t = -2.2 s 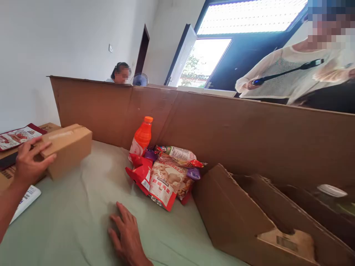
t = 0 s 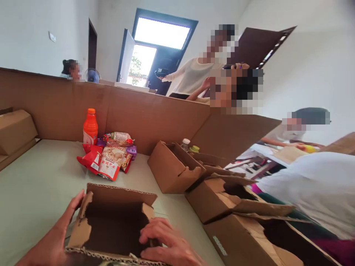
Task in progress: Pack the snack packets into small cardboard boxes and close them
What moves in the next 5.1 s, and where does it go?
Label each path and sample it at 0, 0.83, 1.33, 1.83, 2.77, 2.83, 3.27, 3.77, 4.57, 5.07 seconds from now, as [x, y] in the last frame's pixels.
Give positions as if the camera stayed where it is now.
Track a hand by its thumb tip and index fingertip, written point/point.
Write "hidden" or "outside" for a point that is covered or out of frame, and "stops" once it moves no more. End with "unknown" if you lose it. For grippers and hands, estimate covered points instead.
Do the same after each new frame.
small cardboard box: [114, 225] [87, 207] [71, 196] [78, 192] [78, 192] [78, 192] [78, 192] [78, 192] [73, 200] [69, 199]
red snack packet: [90, 160] [88, 155] [139, 177] [157, 231] [131, 256] [129, 256] outside [96, 233] [73, 185] [68, 196]

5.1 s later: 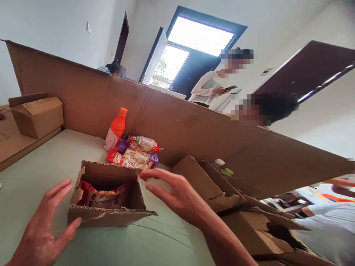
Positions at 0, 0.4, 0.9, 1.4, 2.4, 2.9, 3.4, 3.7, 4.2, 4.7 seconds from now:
small cardboard box: [108, 198] [110, 199] [108, 199] [100, 202] [10, 133] stops
small cardboard box: [202, 183] [202, 183] [202, 183] [202, 183] [202, 183] [202, 183] [224, 236] [166, 243] [119, 199] [121, 195]
clear and red snack packet: [144, 143] [144, 143] [144, 143] [144, 143] [144, 143] [144, 143] [144, 143] [144, 143] [144, 143] [144, 135]
left hand: [74, 212]/[74, 187] [82, 203]/[81, 181] [80, 199]/[88, 182] [71, 220]/[81, 195] unknown
right hand: [142, 187]/[135, 176] [134, 214]/[130, 188] [128, 198]/[120, 192] [134, 190]/[131, 179] [111, 208]/[106, 197] [193, 178]/[197, 166] [220, 247]/[210, 245] outside [160, 165]/[156, 158] [153, 140]/[151, 138]

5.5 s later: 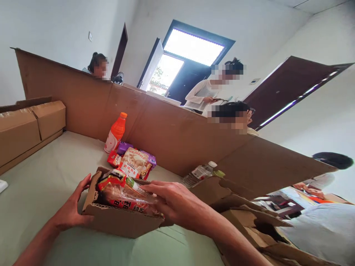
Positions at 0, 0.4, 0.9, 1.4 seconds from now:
clear and red snack packet: [125, 194] [108, 196] [122, 195] [122, 195]
left hand: [95, 215]/[89, 174] [95, 217]/[96, 179] [95, 209]/[92, 181] [101, 197]/[102, 178]
right hand: [161, 201]/[141, 190] [126, 206]/[121, 206] [160, 229]/[158, 195] [155, 208]/[154, 184]

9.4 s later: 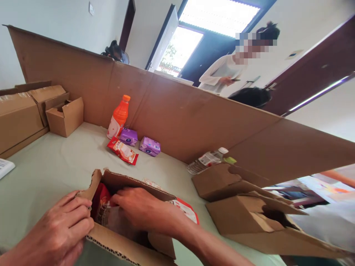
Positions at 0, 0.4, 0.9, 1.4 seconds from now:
cardboard box with label: [130, 218] [131, 216] [137, 210] [130, 213]
red snack packet: [108, 207] [124, 211] [135, 206] hidden
right hand: [123, 210]/[115, 210] [142, 214]/[141, 208] [198, 234]/[171, 206] [161, 238]/[152, 214]

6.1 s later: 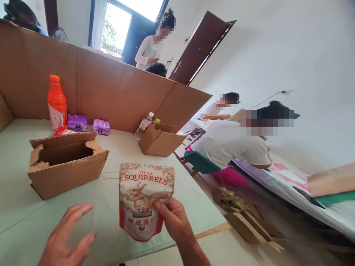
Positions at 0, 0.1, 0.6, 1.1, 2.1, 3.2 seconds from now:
Three Squirrels snack pouch: [145, 199] [131, 214] [117, 226] [106, 225] hidden [78, 175]
right hand: [152, 202]/[145, 198] [141, 214]/[134, 209] [131, 237]/[122, 241] [125, 245]/[116, 236] unknown

